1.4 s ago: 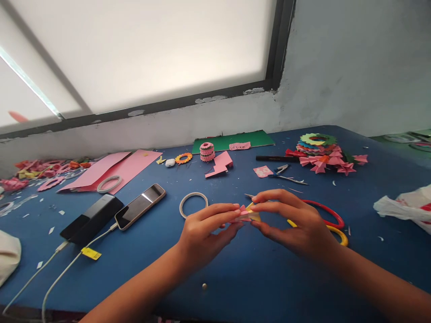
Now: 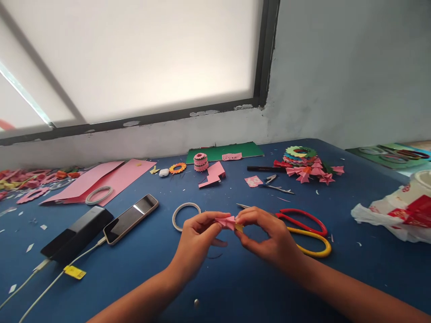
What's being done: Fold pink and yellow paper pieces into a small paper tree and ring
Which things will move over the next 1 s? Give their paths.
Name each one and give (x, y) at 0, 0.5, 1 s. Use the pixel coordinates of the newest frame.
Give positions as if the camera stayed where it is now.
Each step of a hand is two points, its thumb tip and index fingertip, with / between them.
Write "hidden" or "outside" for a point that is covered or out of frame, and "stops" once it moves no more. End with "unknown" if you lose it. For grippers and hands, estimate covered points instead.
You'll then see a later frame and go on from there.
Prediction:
pink and yellow paper tree: (229, 223) (229, 222) (221, 237)
white tape backing strip: hidden (229, 221) (223, 236)
left hand: (226, 221)/(231, 216) (235, 228)/(232, 216) (236, 250)/(231, 228)
right hand: (239, 229)/(238, 228) (247, 206)/(247, 205) (271, 189)/(274, 190)

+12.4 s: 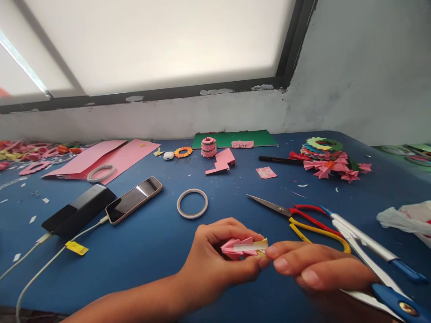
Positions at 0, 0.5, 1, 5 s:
blue and silver drawing compass: (377, 274) (372, 275) (380, 272) (366, 278)
left hand: (276, 270)/(270, 246) (274, 273)/(274, 253) (274, 270)/(271, 247) (281, 284)/(276, 262)
right hand: (301, 301)/(312, 286) (298, 300)/(306, 286) (328, 302)/(319, 290) (298, 313)/(277, 298)

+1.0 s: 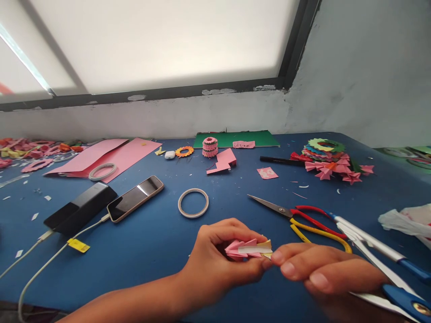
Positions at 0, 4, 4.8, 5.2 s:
blue and silver drawing compass: (384, 274) (369, 279) (295, 283) (295, 294)
left hand: (276, 270)/(273, 247) (282, 284)/(277, 263) (270, 269)/(270, 258) (268, 266)/(267, 258)
right hand: (331, 303)/(322, 290) (299, 313)/(279, 298) (266, 259)/(255, 260) (263, 257)/(252, 259)

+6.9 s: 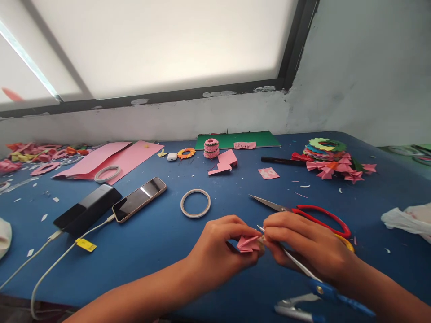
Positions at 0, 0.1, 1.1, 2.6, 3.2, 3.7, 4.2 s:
pink and yellow paper tree: (249, 244) (248, 242) (239, 224) (234, 219) stops
blue and silver drawing compass: (317, 289) (332, 286) (278, 240) (267, 248) stops
white tape backing strip: (261, 240) (268, 237) (255, 233) (251, 232) stops
left hand: (259, 252)/(266, 243) (260, 251)/(265, 239) (253, 234)/(253, 221) (200, 215)/(206, 213) (204, 215)/(209, 214) (204, 178)/(201, 175) (210, 171)/(209, 166)
right hand: (274, 236)/(264, 244) (279, 232)/(272, 241) (270, 214)/(255, 221) (269, 224)/(252, 230) (264, 225)/(252, 229) stops

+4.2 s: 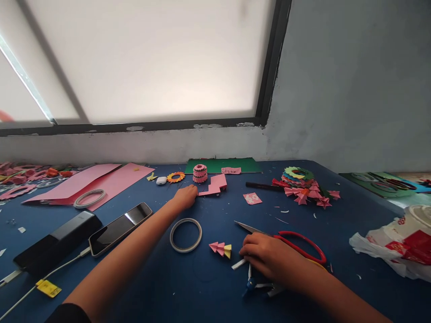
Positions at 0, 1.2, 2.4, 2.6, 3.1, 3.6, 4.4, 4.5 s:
left hand: (200, 197)/(199, 192) (220, 231)/(224, 235) (200, 239)/(205, 243) (200, 240)/(205, 243) (200, 239)/(206, 243) (201, 239)/(208, 243) (209, 243)/(213, 238) (213, 245)/(216, 239)
right hand: (248, 256)/(240, 262) (232, 242)/(234, 254) (237, 249)/(237, 255) (237, 251)/(235, 250) (236, 248)/(234, 252) (239, 248)/(238, 253) stops

